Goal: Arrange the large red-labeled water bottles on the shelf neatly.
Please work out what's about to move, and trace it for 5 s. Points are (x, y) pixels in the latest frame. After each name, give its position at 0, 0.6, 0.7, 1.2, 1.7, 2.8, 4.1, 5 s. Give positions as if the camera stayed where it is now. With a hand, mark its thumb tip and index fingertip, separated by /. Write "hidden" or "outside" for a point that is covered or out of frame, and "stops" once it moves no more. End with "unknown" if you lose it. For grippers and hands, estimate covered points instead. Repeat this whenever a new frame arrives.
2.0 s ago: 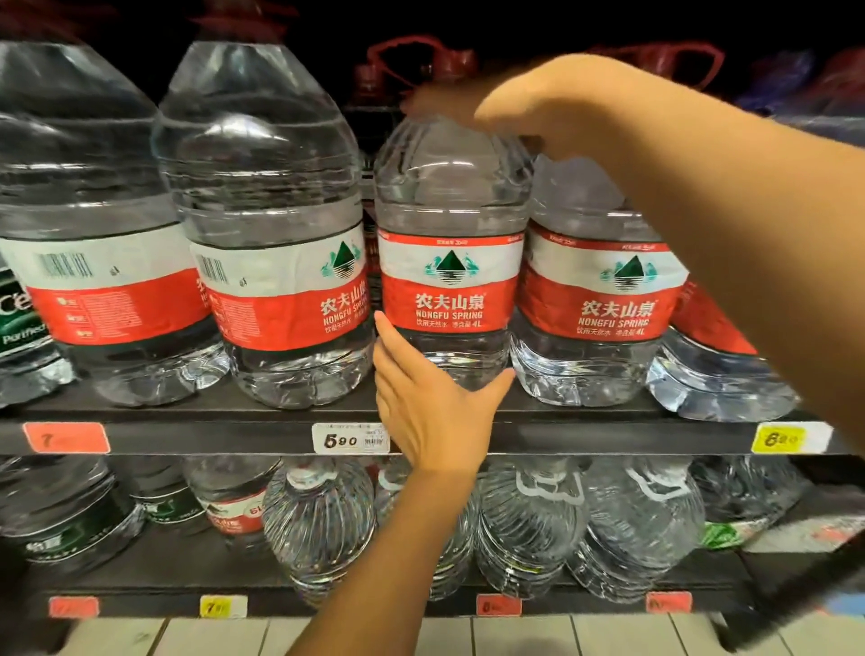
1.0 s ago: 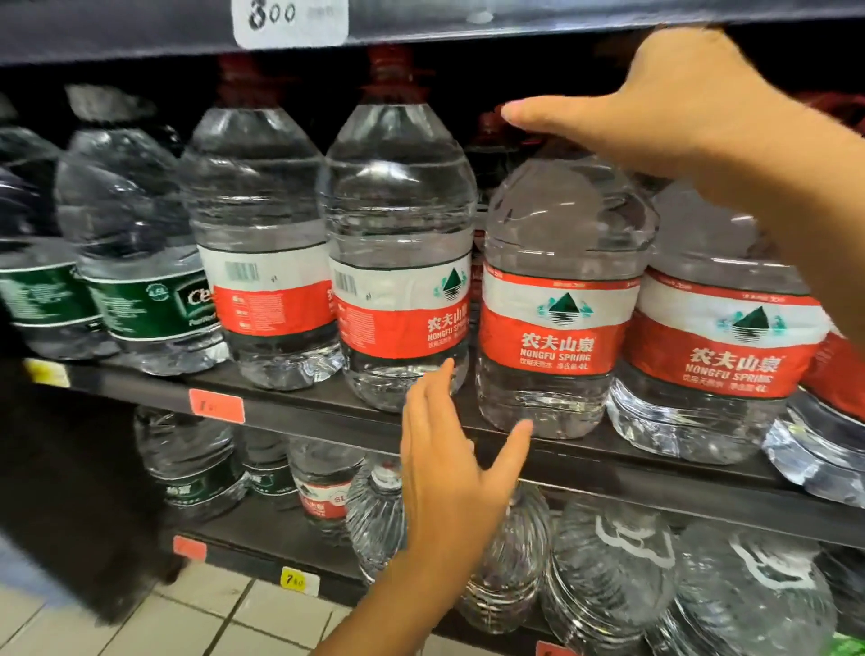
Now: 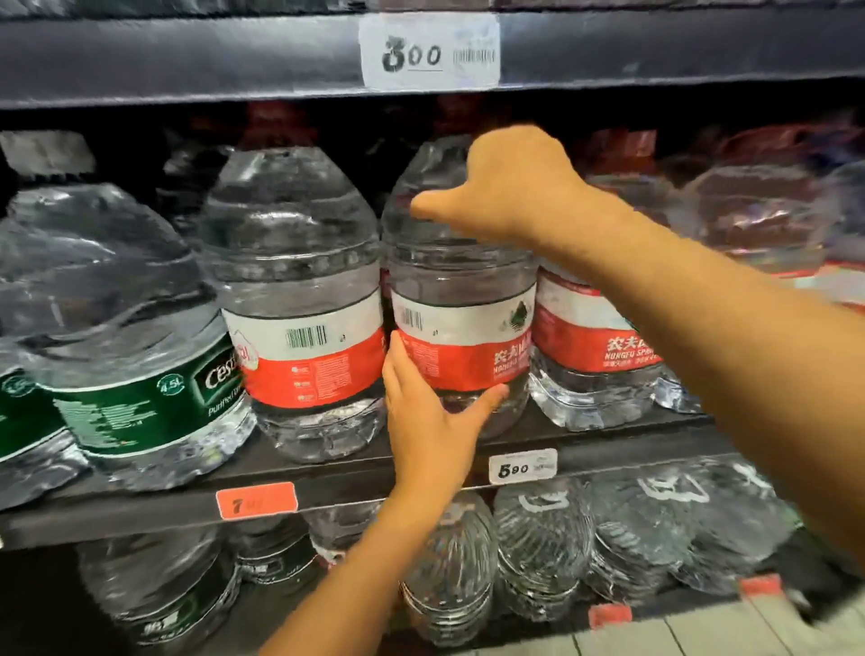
5L red-labeled water jug: (462, 284) (464, 273) (461, 275) (461, 275) hidden hidden (456, 302) (456, 302)
left hand: (506, 384)/(398, 327) (524, 354)/(403, 283) (518, 357)/(399, 273) (537, 335)/(408, 291) unknown
right hand: (407, 196)/(488, 199) (436, 188)/(512, 210) (423, 184)/(509, 208) (436, 183)/(473, 200) unknown

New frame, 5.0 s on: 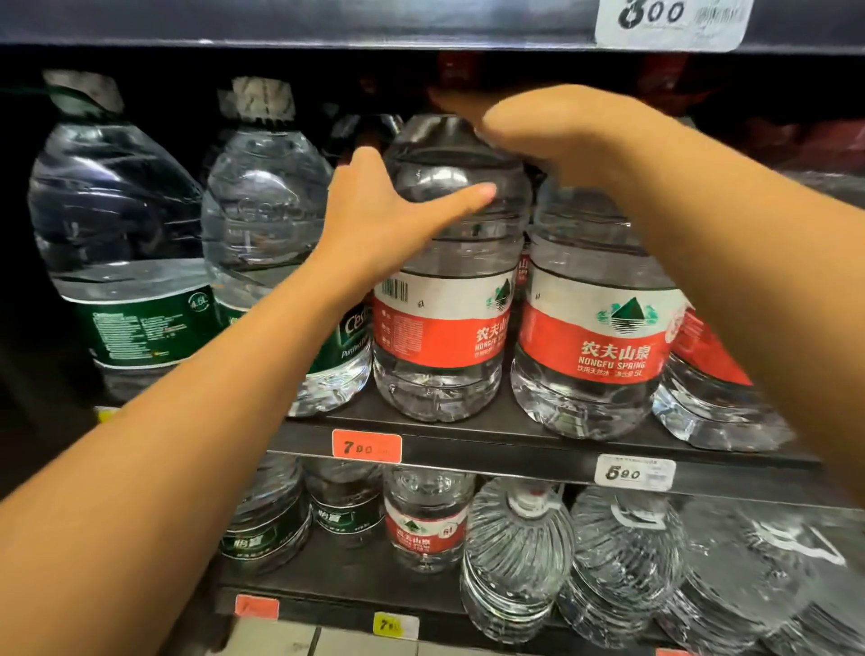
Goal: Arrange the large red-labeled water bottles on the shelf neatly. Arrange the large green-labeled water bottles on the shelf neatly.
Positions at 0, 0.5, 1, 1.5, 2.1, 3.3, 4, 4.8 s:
5L red-labeled water jug: hidden hidden hidden (452, 268) (454, 263) (436, 252) stops
large green-labeled water jug: (277, 250) (277, 250) (277, 250) (277, 250) (277, 250) (277, 250) (287, 263) (286, 269)

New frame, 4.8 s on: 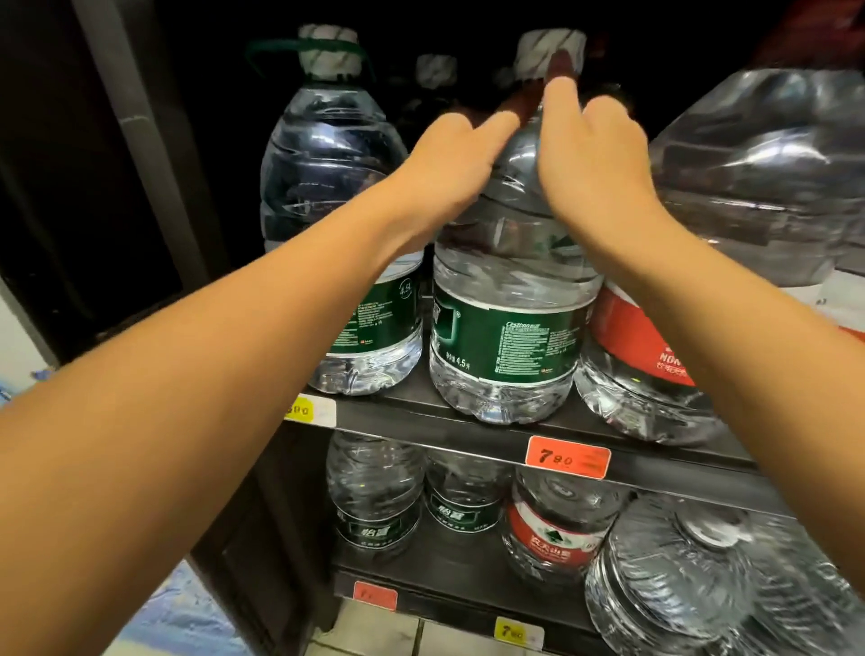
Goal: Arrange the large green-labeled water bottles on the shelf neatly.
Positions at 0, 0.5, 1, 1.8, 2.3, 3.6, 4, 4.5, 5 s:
large green-labeled water jug: (514, 257) (504, 252) (507, 251) (509, 256) (501, 237) stops
large green-labeled water jug: (338, 216) (338, 216) (338, 216) (338, 216) (338, 216) (341, 246) stops
left hand: (516, 110)/(494, 158) (454, 83)/(493, 123) (460, 84)/(482, 132) (476, 130)/(514, 95) (273, 69)/(274, 74) (291, 104)/(323, 133) (284, 99)/(308, 122) (282, 88)/(311, 132) (286, 85)/(313, 127)
right hand: (567, 73)/(554, 143) (560, 111)/(540, 162) (571, 104)/(537, 158) (580, 125)/(549, 149) (385, 59)/(411, 54) (303, 78)/(340, 163) (308, 76)/(325, 142) (315, 75)/(332, 144) (320, 85)/(343, 167)

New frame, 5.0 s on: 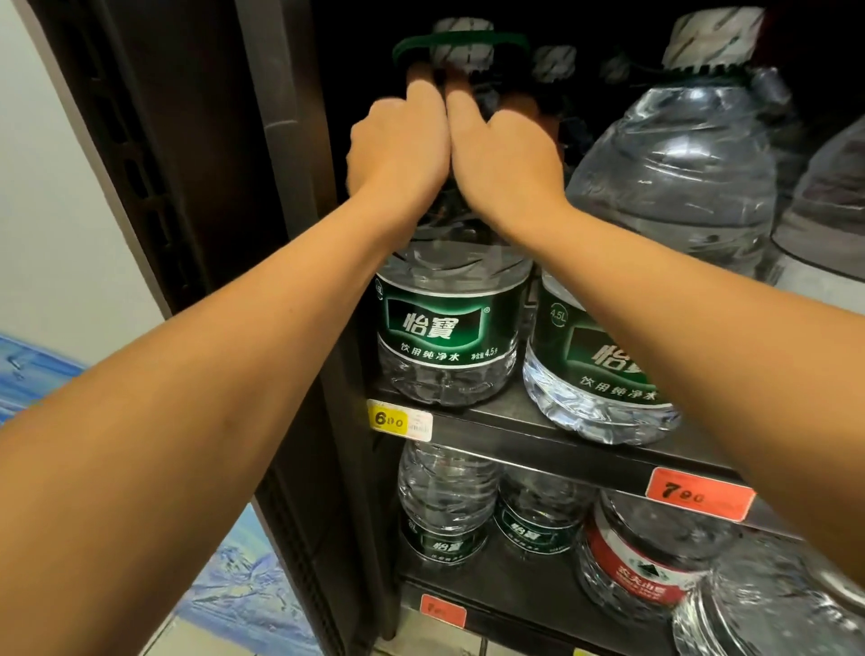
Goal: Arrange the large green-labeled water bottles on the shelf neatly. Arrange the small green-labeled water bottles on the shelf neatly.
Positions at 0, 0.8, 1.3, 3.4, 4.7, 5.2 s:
large green-labeled water jug: (453, 250) (461, 232) (453, 229) stops
left hand: (412, 84)/(436, 128) (424, 133)/(432, 160) (406, 103)/(461, 103) outside outside unknown
right hand: (454, 82)/(466, 170) (448, 117)/(489, 163) unknown

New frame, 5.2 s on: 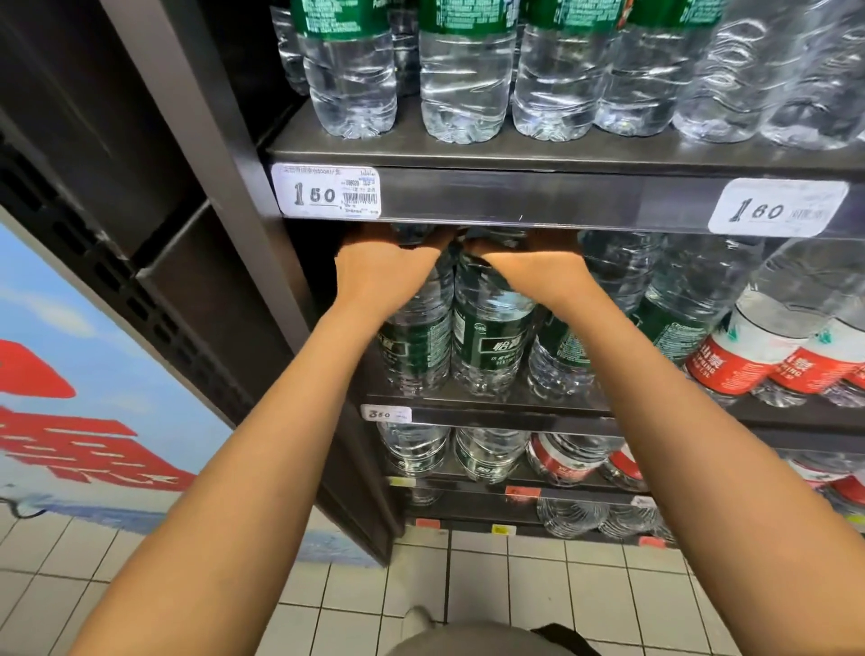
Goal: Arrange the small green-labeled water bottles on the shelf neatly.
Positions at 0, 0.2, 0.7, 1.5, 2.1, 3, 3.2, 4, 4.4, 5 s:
small green-labeled water bottle: (416, 325) (416, 324) (418, 326) (413, 330) (393, 313) stops
small green-labeled water bottle: (492, 327) (493, 327) (498, 327) (497, 328) (500, 306) stops
small green-labeled water bottle: (574, 338) (574, 338) (574, 338) (574, 338) (574, 338) (583, 327) (587, 327) (586, 325) (591, 330) (583, 327)
small green-labeled water bottle: (685, 308) (685, 308) (685, 308) (685, 308) (685, 308) (634, 330) (646, 330) stops
left hand: (449, 224)/(411, 239) (449, 229)/(405, 205) (462, 226)/(418, 203) (442, 213)/(406, 193) (581, 305)/(557, 265) (654, 232)/(617, 205) (674, 223)/(640, 190) (663, 236)/(632, 217) (667, 224)/(658, 219) (662, 229)/(629, 228)
right hand: (472, 248)/(501, 271) (543, 186)/(496, 229) (480, 233)/(485, 252) (474, 220)/(499, 196) (695, 299)/(724, 274) (697, 283)/(682, 297) (700, 242)/(686, 244) (684, 225)/(689, 199) (683, 234)/(681, 205) (687, 232)/(680, 214)

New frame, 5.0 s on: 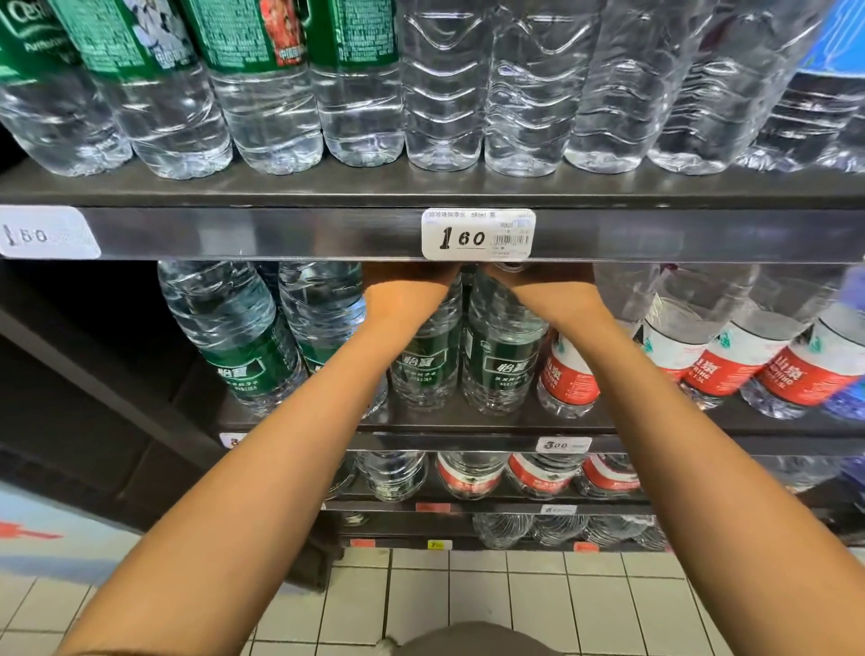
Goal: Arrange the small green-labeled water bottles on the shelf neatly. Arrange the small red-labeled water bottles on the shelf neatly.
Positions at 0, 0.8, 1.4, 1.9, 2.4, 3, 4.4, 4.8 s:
small green-labeled water bottle: (504, 344) (501, 343) (500, 326) stops
small red-labeled water bottle: (576, 358) (576, 358) (576, 358) (576, 358) (613, 349) stops
small red-labeled water bottle: (680, 331) (680, 331) (680, 331) (680, 331) (662, 343) (658, 343) (665, 347) (665, 349)
left hand: (460, 249)/(447, 248) (443, 244)/(442, 223) (439, 279)/(412, 303) (660, 296)/(622, 312) (650, 262)/(611, 272) (667, 265)/(614, 249) (637, 263)/(608, 258) (643, 262)/(617, 254)
right hand: (487, 252)/(496, 232) (479, 255)/(501, 225) (519, 285)/(550, 296) (761, 327)/(789, 306) (696, 277)/(696, 282) (682, 274)/(676, 272) (681, 272)/(691, 274) (688, 268)/(691, 251)

